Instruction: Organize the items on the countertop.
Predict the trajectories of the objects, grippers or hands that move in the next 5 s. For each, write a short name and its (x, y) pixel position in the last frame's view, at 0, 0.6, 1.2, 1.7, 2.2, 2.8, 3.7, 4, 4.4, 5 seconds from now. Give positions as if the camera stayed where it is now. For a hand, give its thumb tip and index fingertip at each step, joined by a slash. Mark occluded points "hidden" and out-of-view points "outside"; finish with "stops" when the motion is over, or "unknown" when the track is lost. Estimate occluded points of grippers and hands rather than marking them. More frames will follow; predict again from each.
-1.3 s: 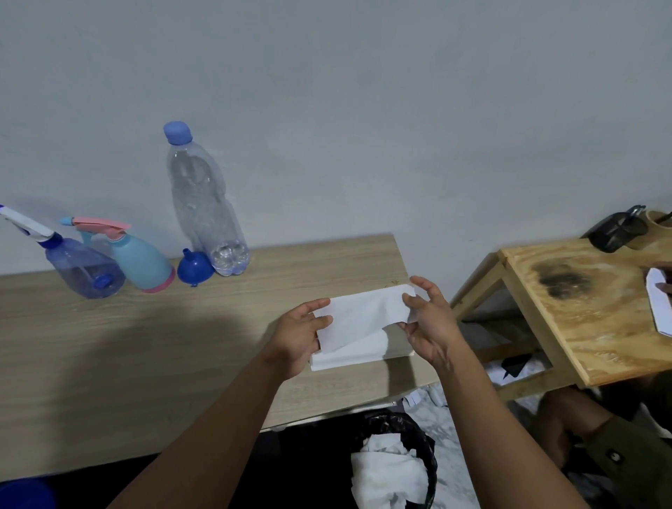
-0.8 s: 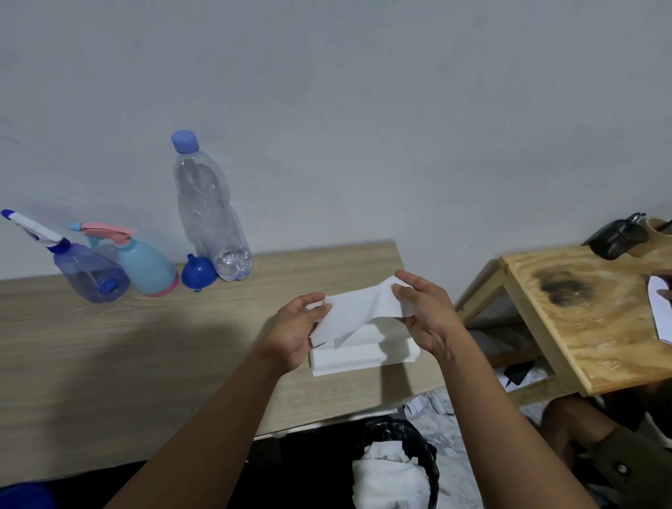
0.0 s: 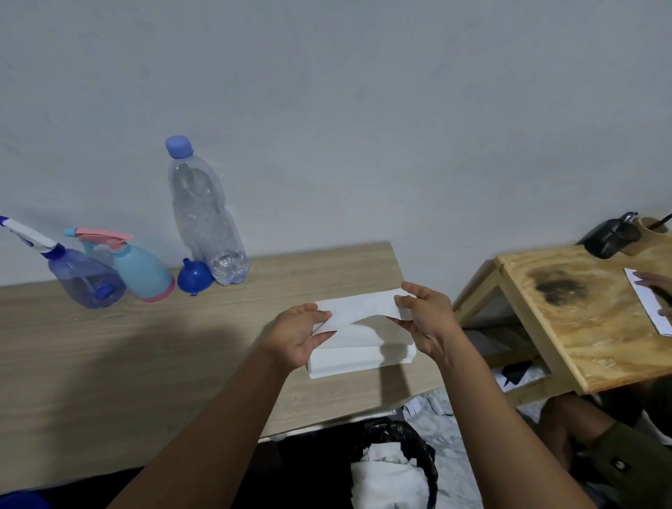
white paper towel sheet: (363, 307) (359, 291) (304, 296) (117, 364) (12, 369) (3, 387) (112, 362) (194, 357) (242, 380) (121, 420)
left hand: (331, 316)/(322, 307) (327, 294)/(328, 287) (268, 312)/(261, 276) (55, 411)/(61, 346) outside outside (90, 354)/(101, 329) (179, 350)/(179, 323) (229, 380)/(228, 349) (102, 423)/(107, 386)
right hand: (393, 302)/(397, 287) (396, 275)/(399, 261) (345, 296)/(348, 259) (171, 339)/(162, 311) (59, 373)/(74, 332) (8, 373)/(23, 340) (117, 358)/(134, 324) (200, 352)/(210, 320) (245, 384)/(260, 349) (125, 425)/(148, 386)

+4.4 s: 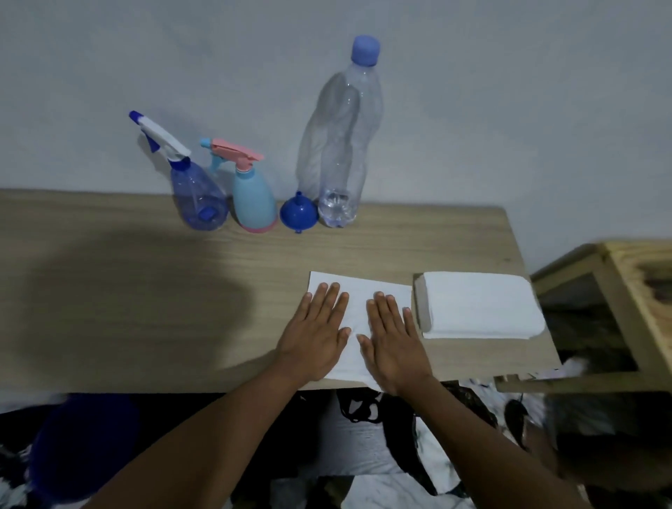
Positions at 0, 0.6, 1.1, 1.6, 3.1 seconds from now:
white paper towel sheet: (356, 327) (239, 346) (149, 327) (152, 340) (491, 472)
left hand: (346, 326)/(340, 294) (223, 345)/(222, 311) (135, 326)/(134, 288) (105, 350)/(118, 338) (464, 474)/(461, 447)
right hand: (363, 332)/(374, 299) (245, 351)/(261, 317) (152, 326)/(169, 287) (190, 346)/(192, 334) (525, 488)/(527, 474)

